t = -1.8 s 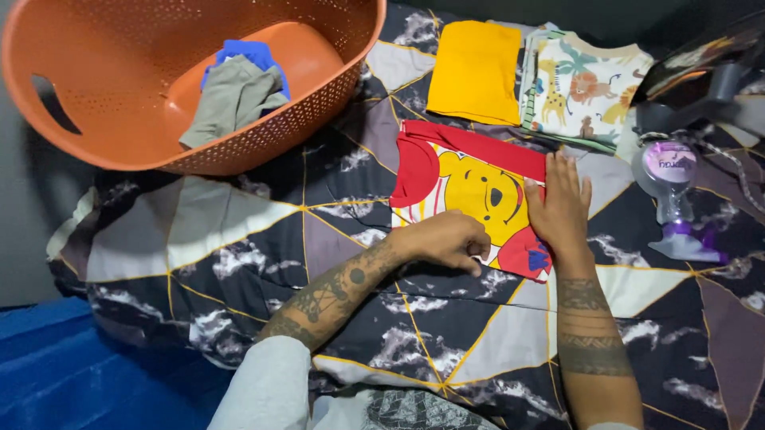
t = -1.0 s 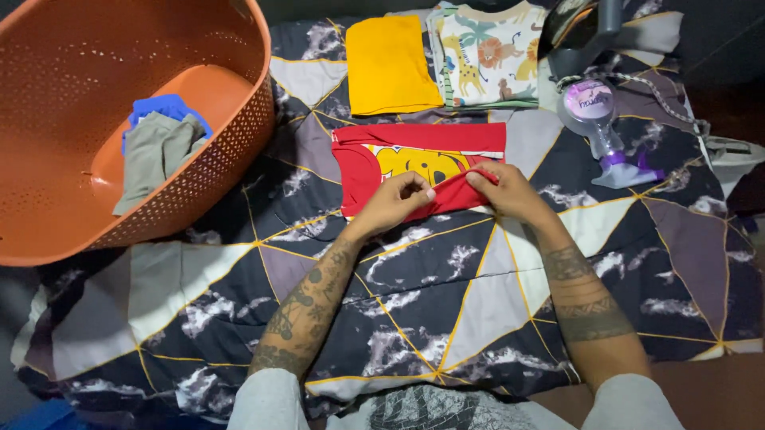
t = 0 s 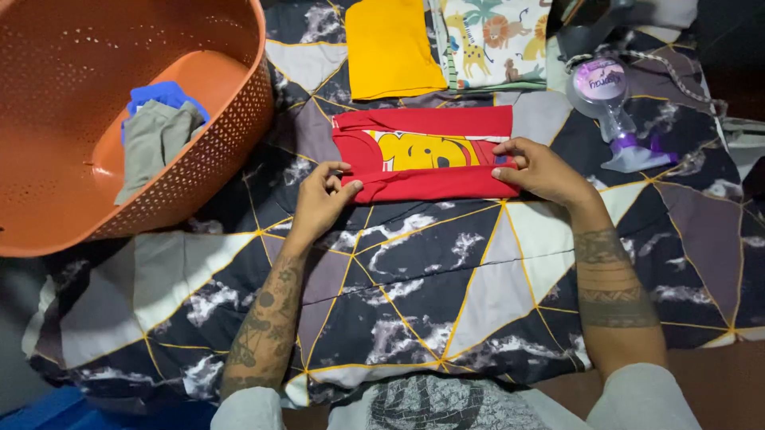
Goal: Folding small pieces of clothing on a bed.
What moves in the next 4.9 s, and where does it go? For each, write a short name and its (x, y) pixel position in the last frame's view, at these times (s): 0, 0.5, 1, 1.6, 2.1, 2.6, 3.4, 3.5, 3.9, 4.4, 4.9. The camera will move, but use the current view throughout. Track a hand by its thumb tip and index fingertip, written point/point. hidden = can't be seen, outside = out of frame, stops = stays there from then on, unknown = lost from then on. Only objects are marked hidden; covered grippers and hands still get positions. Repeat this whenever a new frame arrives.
left hand: (359, 185)/(350, 173) (356, 193)/(331, 163) (354, 116)/(335, 113) (373, 156)/(355, 132) (368, 198)/(353, 178) (356, 189)/(347, 174) (358, 188)/(339, 165) (351, 188)/(324, 163) (391, 152)/(379, 126) (377, 163)/(344, 130) (428, 152)/(407, 117)
right hand: (496, 174)/(493, 156) (492, 174)/(512, 152) (486, 116)/(507, 114) (454, 147)/(463, 120) (474, 170)/(486, 158) (484, 157)/(492, 134) (402, 176)/(408, 131) (427, 169)/(435, 123) (460, 145)/(470, 107) (460, 142)/(469, 112) (456, 147)/(469, 114)

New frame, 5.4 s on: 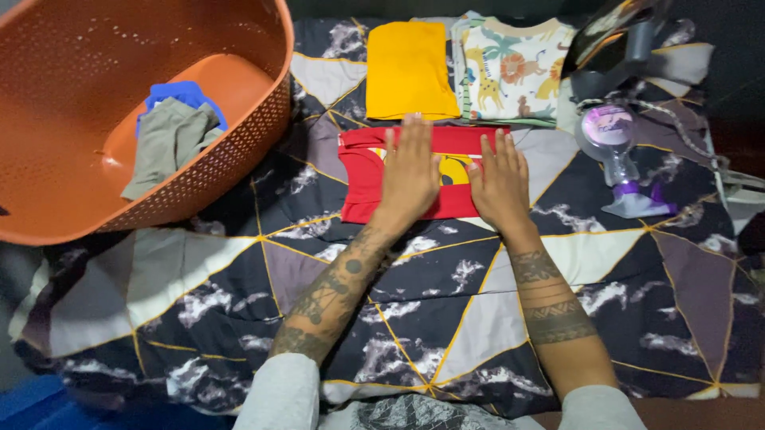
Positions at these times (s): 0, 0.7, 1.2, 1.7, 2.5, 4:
left hand: (439, 157)/(425, 121) (396, 171)/(370, 138) (394, 170)/(369, 135) (388, 170)/(366, 137) (388, 172)/(365, 137) (450, 193)/(442, 152)
right hand: (472, 168)/(486, 137) (440, 170)/(444, 141) (499, 159)/(522, 134) (436, 168)/(447, 134) (444, 163)/(452, 130) (477, 160)/(485, 132)

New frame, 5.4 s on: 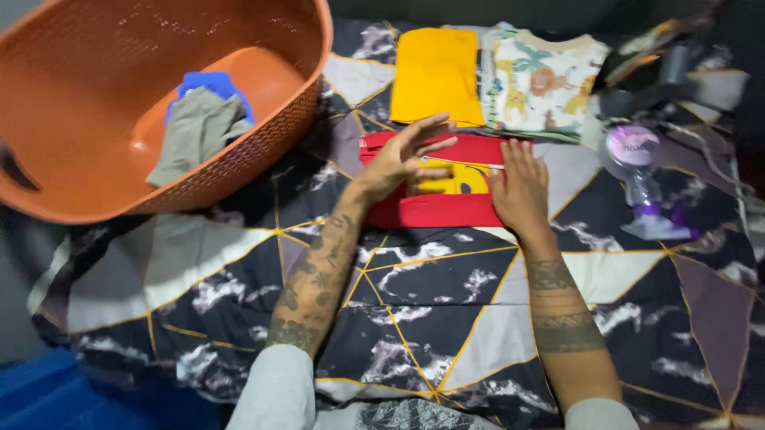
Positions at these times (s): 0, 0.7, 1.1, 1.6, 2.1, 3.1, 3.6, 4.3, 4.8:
left hand: (424, 178)/(454, 134) (410, 174)/(389, 137) (414, 175)/(395, 139) (415, 171)/(395, 136) (415, 172)/(394, 137) (406, 171)/(397, 138) (406, 172)/(395, 139) (436, 168)/(418, 133) (474, 169)/(465, 134)
right hand: (494, 173)/(506, 144) (475, 161)/(491, 135) (468, 172)/(483, 142) (439, 168)/(449, 137) (505, 167)/(532, 136) (459, 164)/(481, 130) (489, 164)/(508, 132) (495, 167)/(508, 139) (501, 167)/(512, 139)

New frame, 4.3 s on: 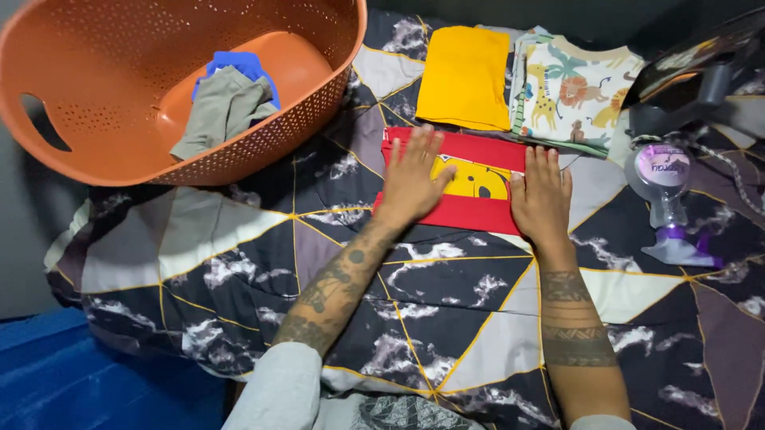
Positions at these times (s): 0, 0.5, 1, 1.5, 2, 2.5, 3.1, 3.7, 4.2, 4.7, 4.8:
left hand: (454, 172)/(439, 134) (493, 176)/(488, 139) (423, 160)/(395, 125) (474, 176)/(464, 138) (484, 169)/(474, 134) (427, 170)/(409, 131) (409, 167)/(404, 136) stops
right hand: (515, 177)/(531, 149) (521, 177)/(535, 149) (516, 174)/(529, 147) (517, 175)/(527, 149) (518, 177)/(529, 149) (517, 175)/(528, 150) (434, 164)/(449, 134) (481, 166)/(488, 146) (525, 176)/(545, 150) (442, 178)/(454, 145) (462, 180)/(475, 148)

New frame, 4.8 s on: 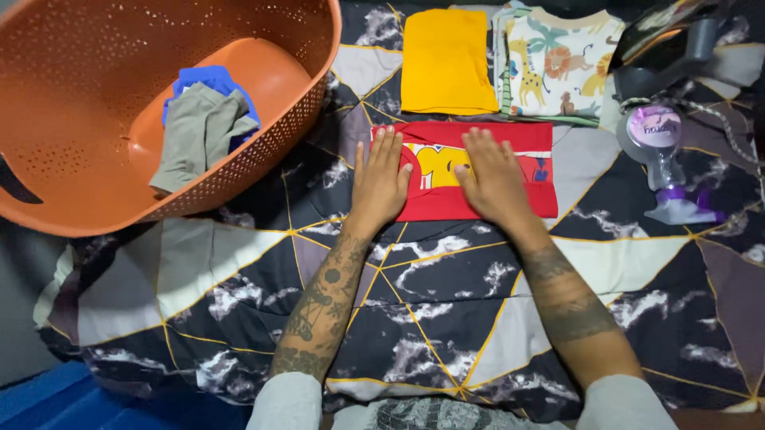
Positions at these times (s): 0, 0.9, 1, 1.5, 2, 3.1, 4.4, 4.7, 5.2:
left hand: (408, 167)/(397, 134) (406, 168)/(395, 134) (406, 169)/(395, 135) (492, 170)/(485, 135) (426, 152)/(387, 125) (488, 172)/(478, 136) (418, 170)/(398, 135) stops
right hand: (459, 171)/(469, 137) (489, 160)/(501, 126) (509, 158)/(521, 126) (512, 159)/(521, 131) (508, 159)/(518, 132) (515, 159)/(520, 133) (457, 159)/(466, 129) (482, 167)/(493, 138) (449, 165)/(455, 134)

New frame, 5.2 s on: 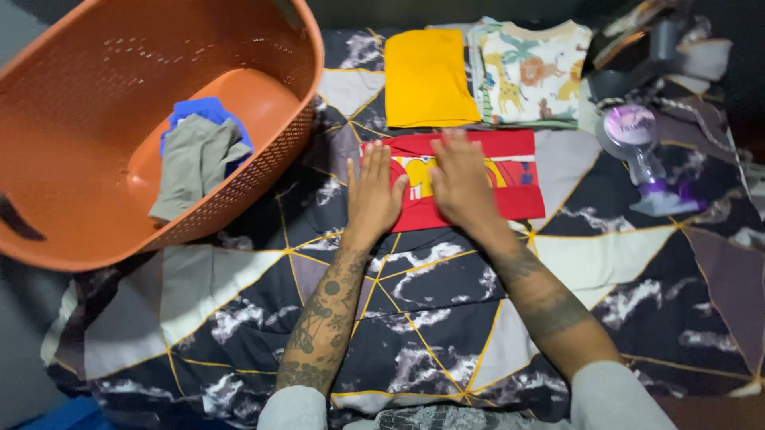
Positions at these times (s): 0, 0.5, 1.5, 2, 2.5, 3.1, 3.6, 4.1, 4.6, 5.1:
left hand: (404, 179)/(384, 147) (405, 180)/(385, 148) (438, 183)/(400, 144) (449, 209)/(427, 159) (471, 173)/(451, 133) (405, 181)/(379, 149) (407, 183)/(383, 149) (396, 177)/(381, 149) stops
right hand: (433, 172)/(437, 142) (494, 166)/(500, 138) (492, 167)/(500, 140) (497, 166)/(508, 138) (497, 166)/(504, 140) (482, 168)/(491, 141) (490, 172)/(502, 142) (414, 176)/(415, 146) (488, 164)/(504, 140) (447, 177)/(455, 145)

